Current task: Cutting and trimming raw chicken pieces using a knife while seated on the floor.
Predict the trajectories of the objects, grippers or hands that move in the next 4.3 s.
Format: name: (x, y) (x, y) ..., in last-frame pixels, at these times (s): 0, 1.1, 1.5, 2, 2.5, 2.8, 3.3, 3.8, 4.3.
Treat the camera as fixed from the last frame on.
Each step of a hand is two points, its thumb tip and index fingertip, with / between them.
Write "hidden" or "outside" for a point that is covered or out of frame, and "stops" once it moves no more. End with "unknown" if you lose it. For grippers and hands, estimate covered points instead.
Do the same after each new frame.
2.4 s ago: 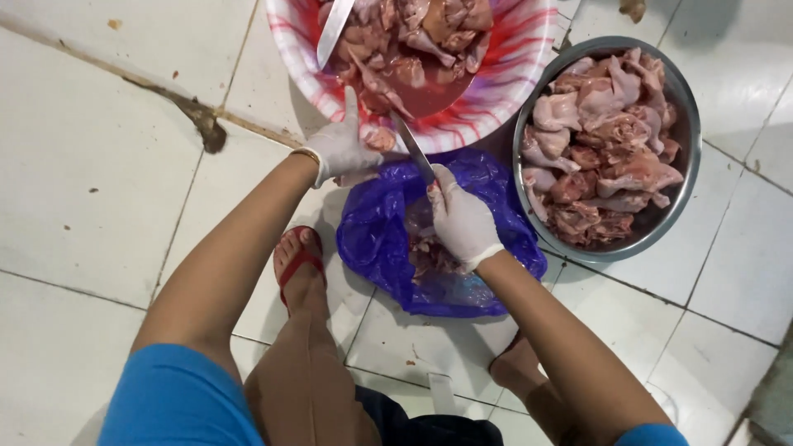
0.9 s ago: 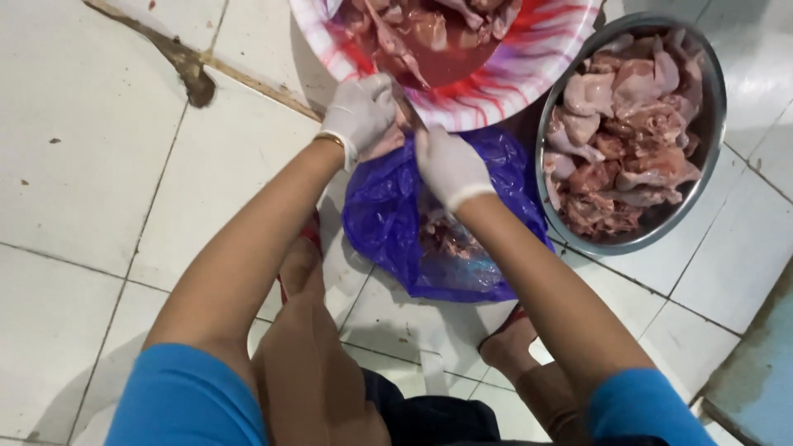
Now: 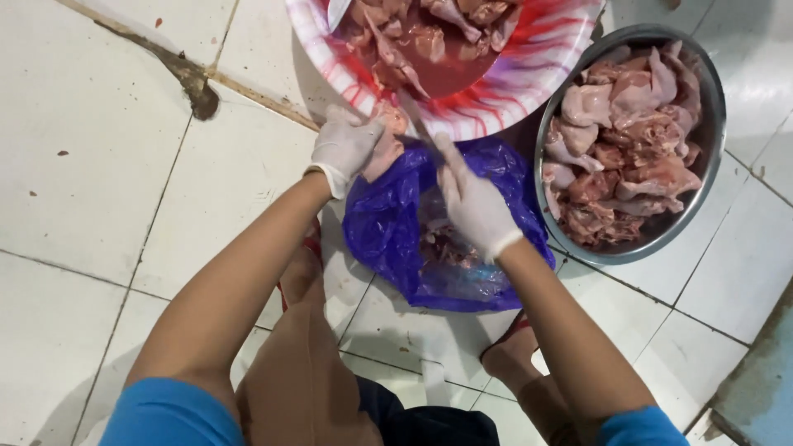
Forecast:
pink-handled knife: (429, 140) (519, 286) (630, 431) (607, 335) outside (646, 378) (680, 395) (695, 395) (629, 365)
raw chicken piece with skin: (385, 139) (461, 219) (526, 276) (519, 368) outside (562, 422) (571, 385) (559, 396) (576, 372)
left hand: (388, 123)/(359, 124) (509, 183)/(509, 164) (600, 244)/(596, 219) (584, 333)/(587, 328) outside/(672, 419) (629, 417)/(654, 371) (567, 374)/(549, 349) (559, 384)/(565, 350) (641, 379)/(591, 300)
right hand: (438, 177)/(435, 147) (523, 346)/(520, 275) outside/(628, 404) (601, 367)/(613, 317) outside (598, 394)/(588, 400) (617, 405)/(623, 407) (619, 410)/(622, 413) (554, 378)/(563, 376)

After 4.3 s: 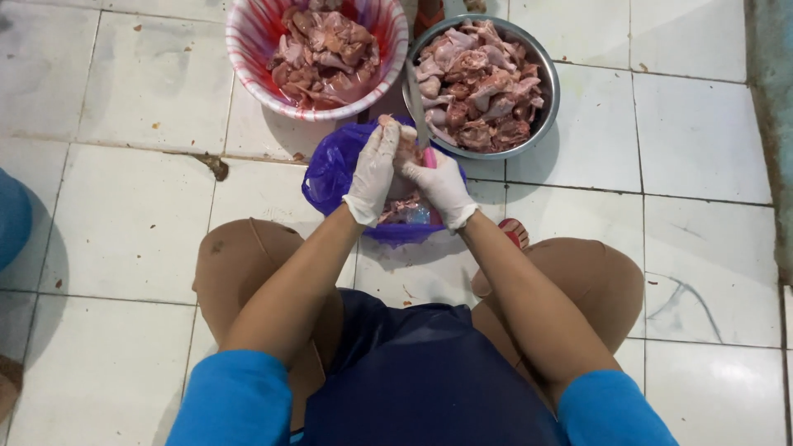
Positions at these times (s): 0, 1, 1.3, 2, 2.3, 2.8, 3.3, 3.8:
pink-handled knife: (423, 134) (425, 128) (483, 120) (455, 129) (458, 124) (436, 135) (427, 156) (400, 146)
raw chicken piece with skin: (403, 155) (405, 181) (447, 170) (419, 180) (402, 185) (390, 196) (343, 179) (327, 139)
left hand: (401, 119)/(396, 119) (374, 109)/(389, 132) (338, 129)/(325, 114) (423, 174)/(423, 166) (417, 189)/(414, 176) (409, 195)/(408, 185) (363, 169)/(368, 167) (336, 128)/(333, 131)
right hand: (389, 161)/(400, 163) (391, 175)/(388, 159) (443, 171)/(435, 164) (421, 164)/(426, 151) (420, 154)/(427, 137) (408, 172)/(411, 159) (406, 172)/(413, 168) (404, 157)/(404, 145)

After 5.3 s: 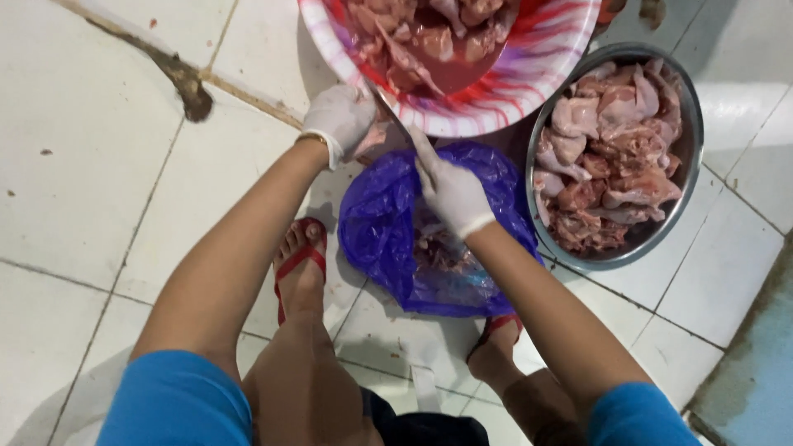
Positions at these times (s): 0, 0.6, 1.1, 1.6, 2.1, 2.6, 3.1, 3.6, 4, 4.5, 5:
pink-handled knife: (403, 128) (385, 103) (372, 99) (395, 113) (424, 131) (416, 127) (400, 117) (385, 119) (426, 114) (422, 132) (393, 111)
raw chicken piece with skin: (373, 134) (373, 130) (372, 134) (377, 130) (367, 131) (364, 120) (368, 131) (372, 140) (371, 135) (383, 108) (377, 111)
left hand: (371, 100)/(364, 110) (369, 96)/(365, 107) (364, 95)/(362, 107) (374, 101)/(370, 115) (379, 110)/(374, 121) (359, 98)/(365, 112) (367, 96)/(363, 122) (366, 101)/(367, 115) (373, 93)/(374, 118) (381, 74)/(397, 73) (373, 72)/(381, 71)
right hand: (417, 166)/(411, 126) (397, 125)/(402, 112) (390, 130)/(404, 130) (402, 136)/(415, 138) (435, 133)/(443, 139) (426, 145)/(431, 145) (407, 135)/(419, 135) (396, 137)/(401, 137) (431, 124)/(423, 112) (442, 170)/(431, 122) (446, 162)/(405, 114)

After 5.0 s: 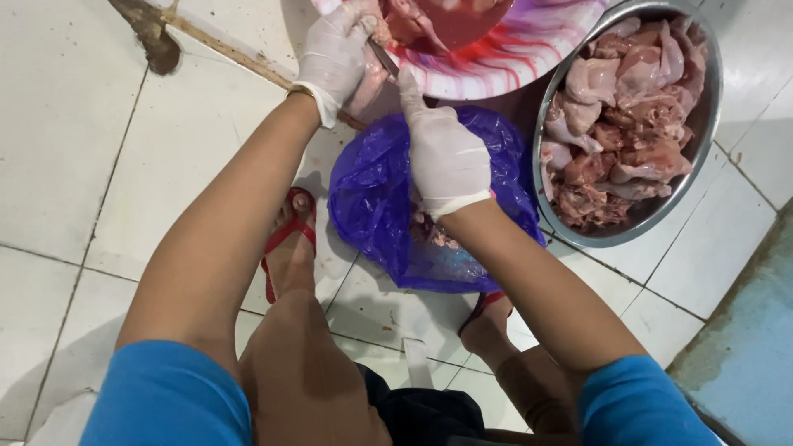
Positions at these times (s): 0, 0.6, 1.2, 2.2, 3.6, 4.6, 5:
pink-handled knife: (393, 69) (420, 71) (448, 73) (463, 81) (454, 85) (447, 80) (497, 101)
raw chicken piece with skin: (373, 68) (368, 65) (396, 95) (414, 113) (381, 119) (411, 99) (424, 130)
left hand: (369, 21)/(379, 20) (363, 20)/(368, 18) (409, 43)/(425, 38) (419, 124)/(405, 126) (399, 94)/(405, 103) (415, 147)/(414, 100) (430, 119)/(408, 125)
right hand: (451, 131)/(406, 73) (411, 98)/(391, 41) (422, 76)/(430, 76) (428, 98)/(428, 118) (420, 98)/(418, 112) (412, 88)/(423, 143) (456, 87)/(452, 155)

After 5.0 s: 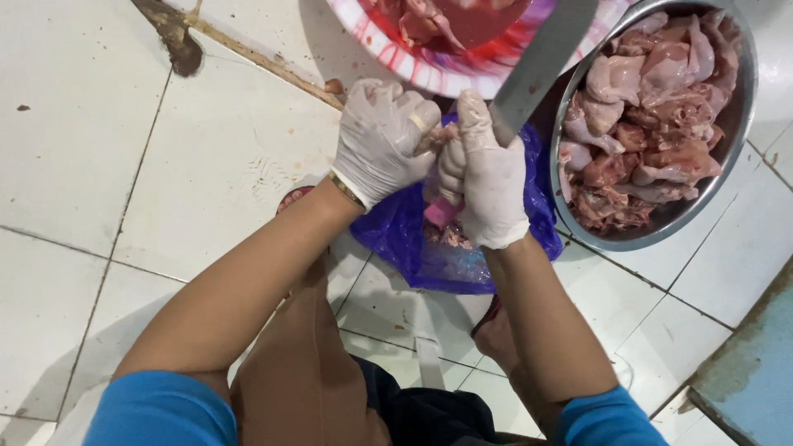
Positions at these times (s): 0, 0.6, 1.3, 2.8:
pink-handled knife: (511, 109) (519, 143) (538, 230) outside
raw chicken piece with skin: (437, 136) (450, 141) (429, 153) outside
left hand: (444, 125)/(421, 131) (455, 153)/(444, 153) (422, 183)/(433, 148) outside/(644, 397)
right hand: (470, 95)/(464, 162) (494, 102)/(503, 164) (548, 274)/(554, 232) outside

